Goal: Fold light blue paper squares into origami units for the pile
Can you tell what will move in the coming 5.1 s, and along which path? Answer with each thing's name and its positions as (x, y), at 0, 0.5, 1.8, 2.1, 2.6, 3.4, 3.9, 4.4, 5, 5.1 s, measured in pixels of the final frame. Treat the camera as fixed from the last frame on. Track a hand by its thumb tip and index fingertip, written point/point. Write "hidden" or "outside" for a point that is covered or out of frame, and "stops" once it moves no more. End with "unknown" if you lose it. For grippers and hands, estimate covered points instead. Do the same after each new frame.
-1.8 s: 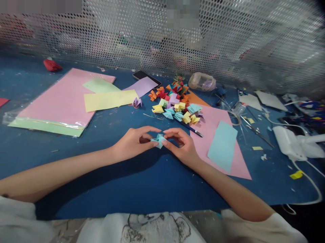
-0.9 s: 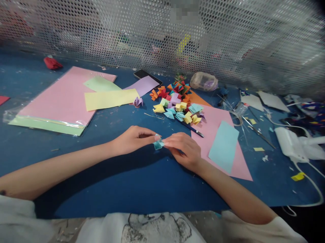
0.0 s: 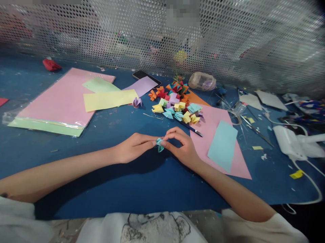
left hand: (157, 142)/(164, 143) (159, 145)/(162, 149) (159, 143)/(161, 143) (159, 141)/(162, 137) (156, 145)/(161, 142) (163, 142)/(159, 144) (162, 146)/(162, 143) (161, 154)/(161, 141) stops
right hand: (162, 143)/(163, 141) (161, 141)/(164, 141) (167, 145)/(170, 136) (171, 143)/(167, 142) (169, 147)/(164, 146) (167, 144)/(164, 132) (169, 144)/(169, 142) (169, 144)/(172, 146) (172, 157)/(164, 152) (169, 157)/(163, 153)

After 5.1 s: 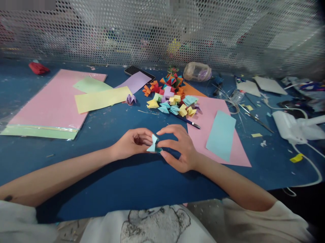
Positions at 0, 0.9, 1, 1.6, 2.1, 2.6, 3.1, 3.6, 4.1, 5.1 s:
light blue origami unit: (154, 144) (158, 139) (157, 139) (156, 139) (155, 139) (155, 139) (155, 139) (154, 138) (154, 135) (157, 135)
left hand: (156, 151)/(155, 141) (153, 139)/(156, 131) (152, 139)/(156, 131) (151, 144)/(156, 133) (151, 146)/(154, 133) (151, 145)/(154, 134) (151, 144)/(155, 136) (149, 142)/(155, 134) (152, 139)/(151, 132) (154, 141)/(149, 136)
right hand: (165, 152)/(158, 148) (160, 140)/(159, 141) (160, 140)/(158, 141) (158, 140)/(160, 141) (157, 140)/(158, 141) (156, 140)/(157, 142) (159, 142)/(157, 142) (155, 145)/(155, 142) (158, 145)/(161, 133) (161, 142)/(163, 127)

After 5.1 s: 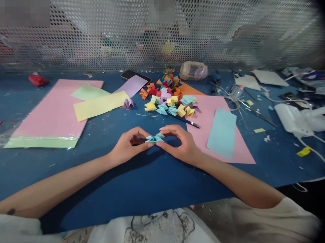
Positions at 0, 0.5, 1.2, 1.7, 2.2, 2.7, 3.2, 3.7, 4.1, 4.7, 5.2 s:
light blue origami unit: (155, 138) (155, 140) (154, 141) (153, 143) (153, 139) (154, 137) (151, 137) (147, 141) (148, 142) (150, 142) (150, 150)
left hand: (153, 145)/(148, 140) (152, 143)/(153, 143) (153, 149)/(153, 138) (150, 146)/(150, 145) (151, 141)/(151, 141) (150, 141)/(147, 138) (152, 144)/(144, 138) (150, 140)/(144, 131) (151, 143)/(145, 136) (150, 143)/(149, 144) (151, 144)/(147, 148)
right hand: (159, 145)/(160, 130) (159, 143)/(159, 130) (160, 139)/(156, 133) (159, 140)/(154, 139) (155, 146)/(155, 135) (154, 145)/(157, 129) (156, 141)/(161, 130) (154, 148)/(158, 136) (155, 147)/(160, 137) (159, 145)/(169, 144) (154, 151)/(155, 141)

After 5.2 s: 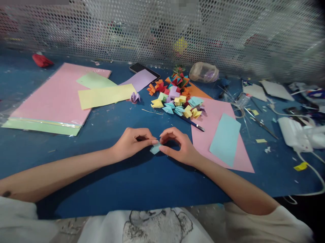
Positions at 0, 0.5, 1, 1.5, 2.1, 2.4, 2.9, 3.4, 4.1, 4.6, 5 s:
light blue origami unit: (156, 148) (160, 135) (158, 137) (161, 137) (178, 118) (178, 115) (179, 117) stops
light blue paper strip: (225, 138) (225, 138) (225, 138) (225, 138) (225, 138) (225, 138) (228, 136) (243, 109) (154, 117) (91, 85) (90, 81)
left hand: (157, 142)/(152, 145) (159, 142)/(155, 146) (160, 145)/(154, 147) (158, 138)/(153, 145) (158, 133)/(156, 143) (157, 133)/(155, 144) (156, 133)/(155, 144) (156, 134)/(156, 141) (149, 117)/(147, 110) (93, 79)/(87, 59) (155, 132)/(166, 129)
right hand: (159, 149)/(161, 139) (164, 139)/(168, 130) (162, 139)/(159, 129) (160, 145)/(158, 133) (175, 123)/(179, 112) (175, 120)/(180, 108) (215, 146)/(223, 135) (235, 128)/(235, 118) (227, 143)/(241, 143) (231, 148)/(242, 152) (233, 147)/(243, 151)

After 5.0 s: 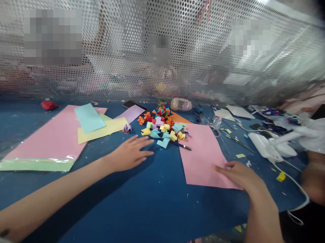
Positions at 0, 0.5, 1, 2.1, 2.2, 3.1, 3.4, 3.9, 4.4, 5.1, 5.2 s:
light blue origami unit: (164, 142) (168, 130) hidden hidden hidden hidden hidden hidden hidden hidden hidden
pink paper sheet: (204, 154) (206, 152) (241, 111) (157, 178) (154, 180) (164, 168) (157, 166) (157, 171) (158, 160) (155, 180) (155, 189)
left hand: (145, 157)/(154, 154) (159, 141)/(161, 137) (137, 188)/(144, 170) (130, 163)/(134, 145) (131, 174)/(137, 144) (128, 140)/(127, 135) (121, 126)/(125, 133) (134, 136)/(130, 132) (141, 148)/(139, 140) (142, 157)/(145, 149) (143, 164)/(148, 156)
right hand: (215, 164)/(226, 168) (221, 159)/(223, 164) (254, 156)/(254, 155) (180, 164)/(180, 143) (175, 168)/(175, 145) (174, 141)/(169, 139) (174, 162)/(161, 158) (164, 160)/(161, 140) (160, 151)/(160, 144) (166, 146)/(164, 138) (168, 144)/(167, 135)

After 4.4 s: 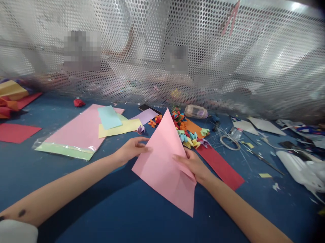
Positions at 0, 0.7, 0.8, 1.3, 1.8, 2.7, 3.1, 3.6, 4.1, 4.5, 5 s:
pink paper sheet: (169, 164) (165, 185) (165, 193) (131, 178) (121, 183) (127, 193) (129, 193) (128, 188) stops
left hand: (154, 149)/(152, 142) (155, 158)/(157, 152) (156, 165)/(160, 159) (137, 148)/(137, 147) unknown
right hand: (173, 155)/(172, 148) (179, 150)/(177, 144) (182, 149)/(180, 141) (179, 150)/(177, 150) (169, 161)/(171, 158) (171, 159)/(175, 150) (173, 159)/(179, 149) (184, 151)/(189, 143) (187, 151)/(194, 143) (188, 151)/(194, 143) (190, 149)/(196, 144)

